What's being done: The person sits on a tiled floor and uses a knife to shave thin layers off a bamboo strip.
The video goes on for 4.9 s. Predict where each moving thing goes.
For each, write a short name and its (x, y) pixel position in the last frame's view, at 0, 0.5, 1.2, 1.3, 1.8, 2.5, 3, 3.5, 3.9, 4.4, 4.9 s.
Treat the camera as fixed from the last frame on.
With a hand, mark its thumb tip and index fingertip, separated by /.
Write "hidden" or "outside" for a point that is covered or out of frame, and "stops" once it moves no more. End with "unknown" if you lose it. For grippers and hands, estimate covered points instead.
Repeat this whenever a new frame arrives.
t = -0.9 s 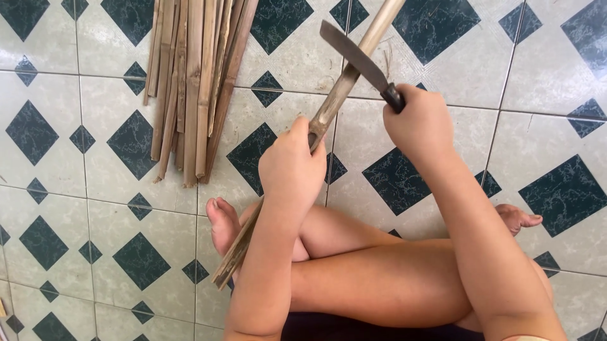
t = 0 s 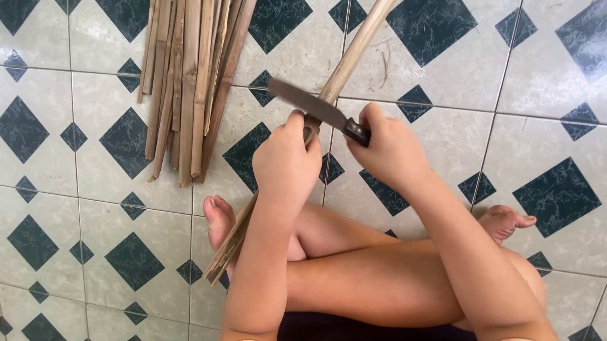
bamboo strip: (311, 127) (308, 129) (293, 120) (293, 117) (305, 131) (313, 123) (319, 132) (316, 126) (316, 129) (317, 133) (315, 136)
knife with black handle: (322, 112) (400, 50) (337, 77) (315, 105) (356, 80) (341, 112) (391, 49) (325, 117) (327, 115) (369, 65) (319, 124)
left hand: (313, 134)/(304, 132) (312, 138)/(303, 130) (297, 126)/(289, 117) (300, 122)/(289, 117) (315, 132)/(301, 146) (310, 135)/(305, 143) (323, 143)/(309, 160) (317, 132)/(312, 144) (314, 136)/(311, 143) (314, 139)/(309, 139) (313, 139)/(313, 147)
right hand: (356, 132)/(370, 125) (383, 94)/(403, 100) (355, 114)/(369, 101) (342, 129)/(352, 117) (374, 107)/(389, 116) (376, 141)/(378, 136) (409, 100)/(411, 95) (363, 140)/(361, 135) (366, 137)/(365, 130) (392, 114)/(397, 109) (362, 151)/(363, 143)

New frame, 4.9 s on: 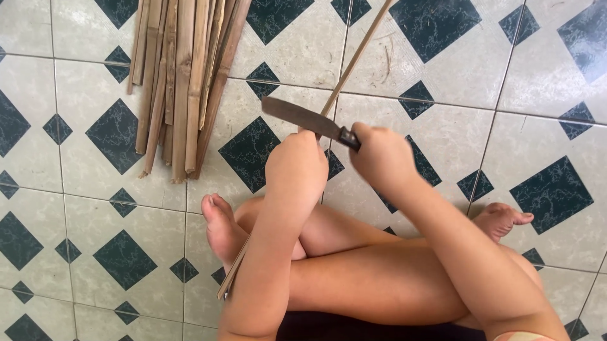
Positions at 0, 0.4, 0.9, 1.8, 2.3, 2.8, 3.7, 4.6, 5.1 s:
bamboo strip: (314, 135) (312, 139) (308, 157) (293, 165) (294, 168) (290, 173) stops
knife with black handle: (315, 122) (337, 93) (344, 94) (335, 101) (354, 78) (342, 92) (364, 73) (338, 94) (337, 86)
left hand: (312, 139)/(311, 147) (318, 138)/(313, 145) (318, 143)/(315, 155) (308, 147)/(304, 159) (301, 158)/(303, 160) (299, 170)/(301, 161) (315, 148)/(300, 165) (319, 145)/(294, 161) (320, 147)/(293, 166)
right hand: (359, 149)/(359, 142) (376, 130)/(374, 125) (377, 136)/(376, 129) (352, 116)/(363, 129) (369, 92)/(378, 114) (358, 109)/(371, 126) (372, 97)/(387, 109) (350, 119)/(363, 115) (357, 108)/(361, 116)

